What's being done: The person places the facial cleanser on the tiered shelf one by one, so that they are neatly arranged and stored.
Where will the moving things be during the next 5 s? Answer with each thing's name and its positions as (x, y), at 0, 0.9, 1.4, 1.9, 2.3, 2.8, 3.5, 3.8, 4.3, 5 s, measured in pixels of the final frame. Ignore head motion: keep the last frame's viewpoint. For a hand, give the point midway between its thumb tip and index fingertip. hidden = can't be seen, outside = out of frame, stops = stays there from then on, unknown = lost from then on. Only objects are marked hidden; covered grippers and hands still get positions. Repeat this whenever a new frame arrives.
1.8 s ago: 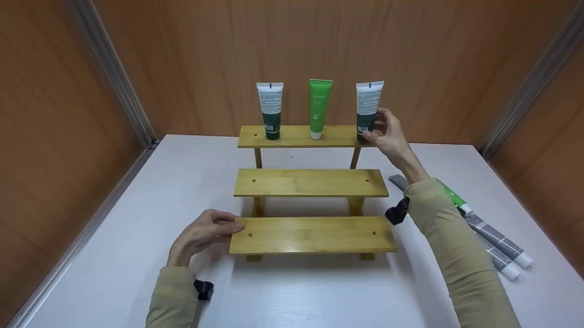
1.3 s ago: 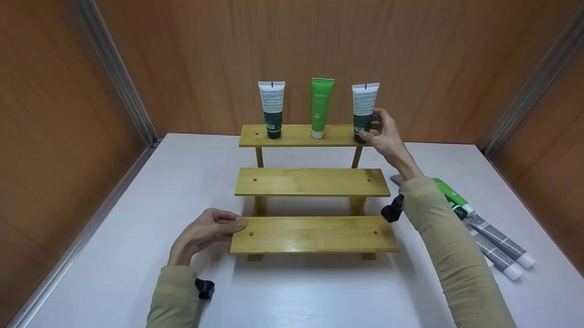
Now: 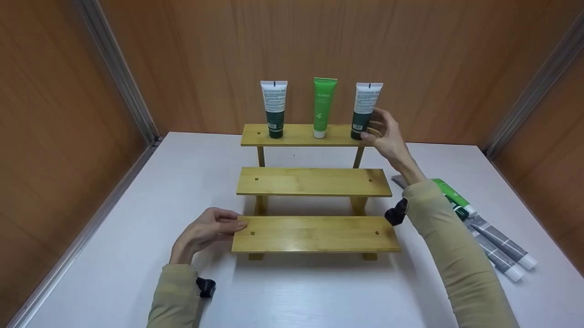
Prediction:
bright green cleanser tube: hidden (461, 245) (459, 244) (450, 244) (448, 244) (447, 243) (450, 246) (456, 249) (456, 250) (450, 245)
right hand: (363, 123) (439, 210) (453, 237) (443, 238) (436, 239) (433, 240) (433, 237) (439, 236) (441, 240) (433, 237)

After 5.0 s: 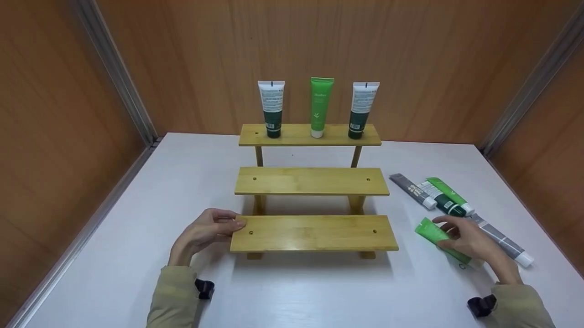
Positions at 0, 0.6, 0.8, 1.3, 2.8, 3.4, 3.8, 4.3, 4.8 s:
bright green cleanser tube: (447, 243) (446, 243) (446, 243) (446, 243) (438, 233) (431, 217) (420, 205) (403, 190) (401, 174)
right hand: (431, 235) (430, 235) (430, 235) (430, 237) (424, 225) (419, 209) (407, 197) (394, 183) (392, 166)

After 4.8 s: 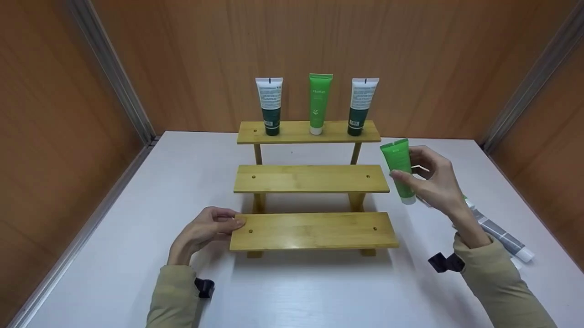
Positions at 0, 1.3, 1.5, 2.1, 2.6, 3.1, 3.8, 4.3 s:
bright green cleanser tube: (401, 170) (387, 159) (386, 157) (378, 153) (366, 152) (353, 150) (340, 154) (329, 154)
right hand: (392, 163) (380, 149) (379, 147) (372, 144) (359, 142) (346, 142) (335, 144) (324, 145)

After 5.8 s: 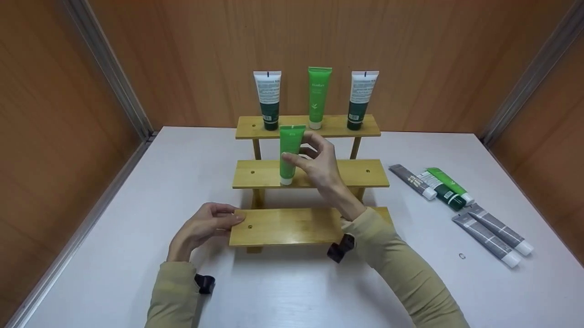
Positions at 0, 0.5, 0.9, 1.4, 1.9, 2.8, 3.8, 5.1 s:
bright green cleanser tube: (289, 155) (278, 152) (271, 150) stops
right hand: (282, 146) (271, 144) (264, 142) (259, 142) (270, 147) (409, 178) (415, 194) (416, 193)

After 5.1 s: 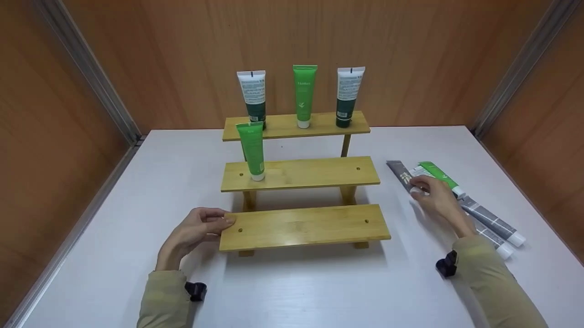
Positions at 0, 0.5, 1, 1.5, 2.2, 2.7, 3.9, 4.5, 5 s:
gray cleanser tube: (405, 179) (409, 192) (408, 192) (406, 191) (407, 184) (402, 173) (381, 160) (387, 154) (382, 153)
right hand: (408, 188) (415, 198) (410, 192) (407, 193) (408, 186) (404, 177) (383, 167) (385, 162) (380, 162)

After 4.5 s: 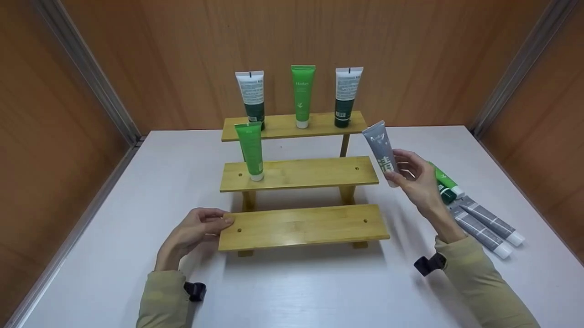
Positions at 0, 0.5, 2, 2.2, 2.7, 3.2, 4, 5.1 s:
gray cleanser tube: (384, 154) (379, 153) (360, 156) (357, 157) (350, 154) (342, 155) (328, 154) (313, 151)
right hand: (383, 162) (378, 162) (354, 166) (350, 166) (343, 162) (333, 163) (320, 162) (307, 159)

